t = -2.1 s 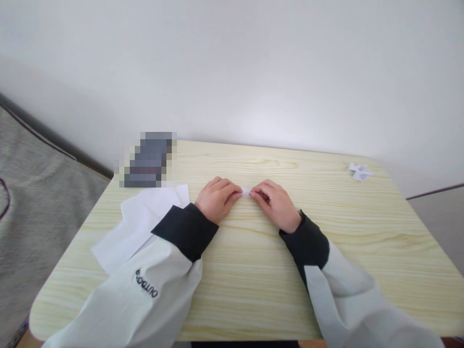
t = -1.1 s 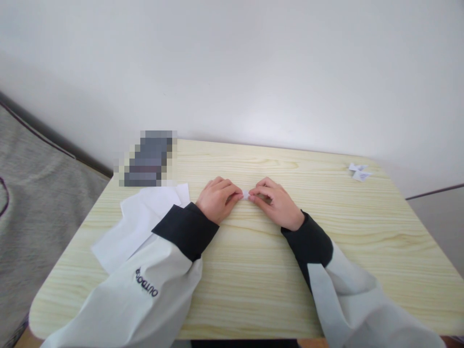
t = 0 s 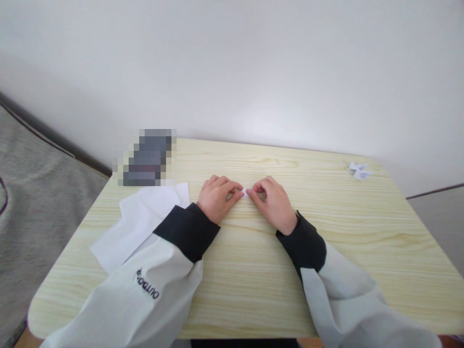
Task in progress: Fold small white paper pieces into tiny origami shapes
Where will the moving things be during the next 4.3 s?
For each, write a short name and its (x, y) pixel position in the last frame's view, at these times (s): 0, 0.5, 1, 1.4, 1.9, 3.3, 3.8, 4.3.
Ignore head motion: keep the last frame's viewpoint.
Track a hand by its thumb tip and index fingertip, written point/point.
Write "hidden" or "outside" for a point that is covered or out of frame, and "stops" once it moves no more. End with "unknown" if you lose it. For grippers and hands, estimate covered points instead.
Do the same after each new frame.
small folded white paper: (244, 192) (247, 193) (250, 193) (248, 194) (251, 195) (254, 199) (251, 193) (252, 194)
left hand: (243, 193)/(242, 190) (243, 193)/(242, 193) (244, 193)/(246, 193) (247, 196)/(248, 193) (248, 197)/(248, 198) (250, 196)/(248, 198) (250, 196)/(254, 194) (253, 199)/(253, 195)
right hand: (248, 190)/(253, 194) (252, 191)/(253, 190) (251, 197)/(248, 193) (253, 196)/(248, 196) (256, 198)/(251, 200) (260, 200)/(261, 202) stops

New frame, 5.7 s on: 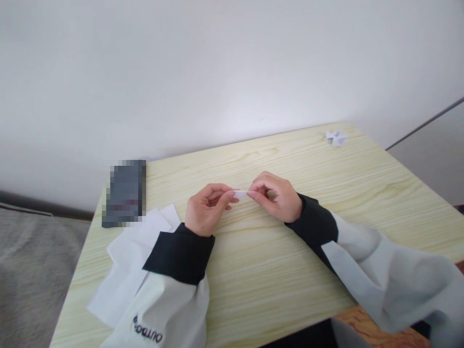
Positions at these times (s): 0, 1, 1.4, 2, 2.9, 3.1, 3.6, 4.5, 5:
left hand: (235, 193)/(231, 192) (233, 194)/(230, 192) (230, 189)/(228, 190) (238, 197)/(233, 191) (240, 197)/(235, 190) (242, 201)/(238, 195) (242, 196)/(238, 194) (244, 201)/(244, 190) (246, 203)/(244, 193)
right hand: (251, 194)/(252, 196) (251, 193)/(252, 196) (253, 191)/(250, 194) (252, 195)/(248, 196) (249, 199)/(246, 197) (248, 199)/(249, 200) (252, 196)/(252, 199) (245, 204)/(243, 194) (248, 205)/(244, 197)

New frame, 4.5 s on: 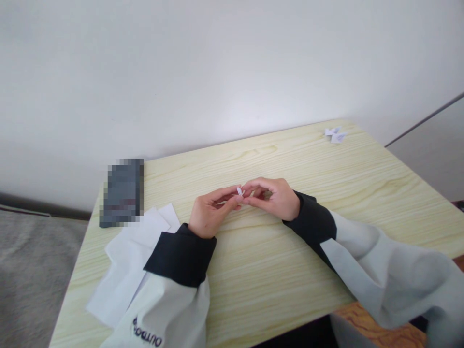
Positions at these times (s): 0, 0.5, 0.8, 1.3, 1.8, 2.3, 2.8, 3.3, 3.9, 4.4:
right hand: (243, 203)/(241, 193) (246, 203)/(242, 195) (247, 203)/(242, 195) (247, 195)/(244, 193) (250, 195)/(244, 194) (250, 198)/(247, 202) (249, 199)/(247, 202) (248, 196)/(246, 195) (246, 196)/(244, 196) (246, 191)/(244, 191)

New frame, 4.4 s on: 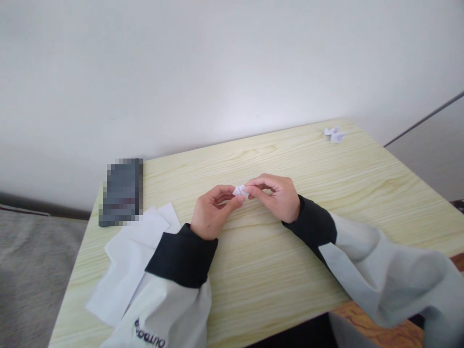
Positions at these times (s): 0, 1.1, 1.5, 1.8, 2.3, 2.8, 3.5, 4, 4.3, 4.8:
right hand: (246, 191)/(244, 190) (245, 196)/(245, 192) (242, 198)/(243, 199) (244, 196)/(245, 192) (244, 194)/(243, 195) (244, 192)/(244, 190) (242, 197)/(245, 193) (242, 200)/(245, 193) (244, 195)/(243, 192) (242, 195)/(242, 196)

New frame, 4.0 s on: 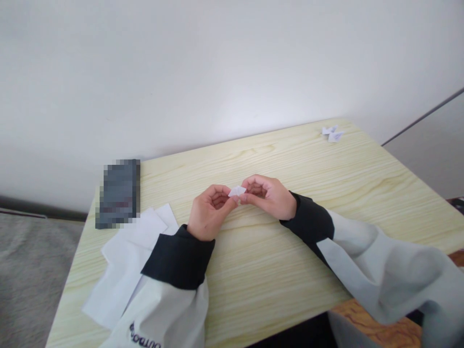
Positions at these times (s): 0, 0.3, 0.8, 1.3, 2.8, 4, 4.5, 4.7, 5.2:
left hand: (242, 200)/(232, 195) (240, 198)/(232, 193) (240, 195)/(234, 193) (241, 195)/(237, 193) (239, 199)/(239, 194) (238, 197)/(236, 196) (238, 195)/(228, 192) (232, 190)/(226, 189) (237, 200)/(239, 195)
right hand: (240, 200)/(243, 193) (242, 195)/(242, 192) (240, 195)/(240, 196) (241, 196)/(239, 193) (249, 186)/(244, 186) (245, 196)/(244, 196) (242, 194)/(242, 192) (243, 191)/(244, 190) (245, 188)/(247, 186)

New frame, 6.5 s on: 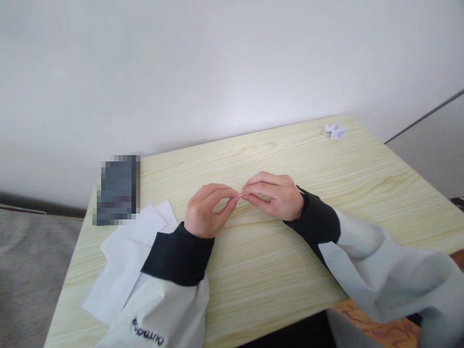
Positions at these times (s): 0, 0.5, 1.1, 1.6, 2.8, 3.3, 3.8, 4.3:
left hand: (237, 199)/(239, 198) (236, 203)/(241, 202) (232, 198)/(235, 197) (233, 197)/(234, 195) (238, 198)/(241, 194) (236, 197)/(238, 194) (230, 193)/(231, 189) (235, 196)/(234, 195)
right hand: (248, 198)/(242, 198) (246, 202)/(243, 203) (248, 196)/(244, 198) (246, 193)/(247, 194) (246, 197)/(243, 197) (245, 195)/(244, 196) (246, 188)/(243, 187) (246, 194)/(244, 196)

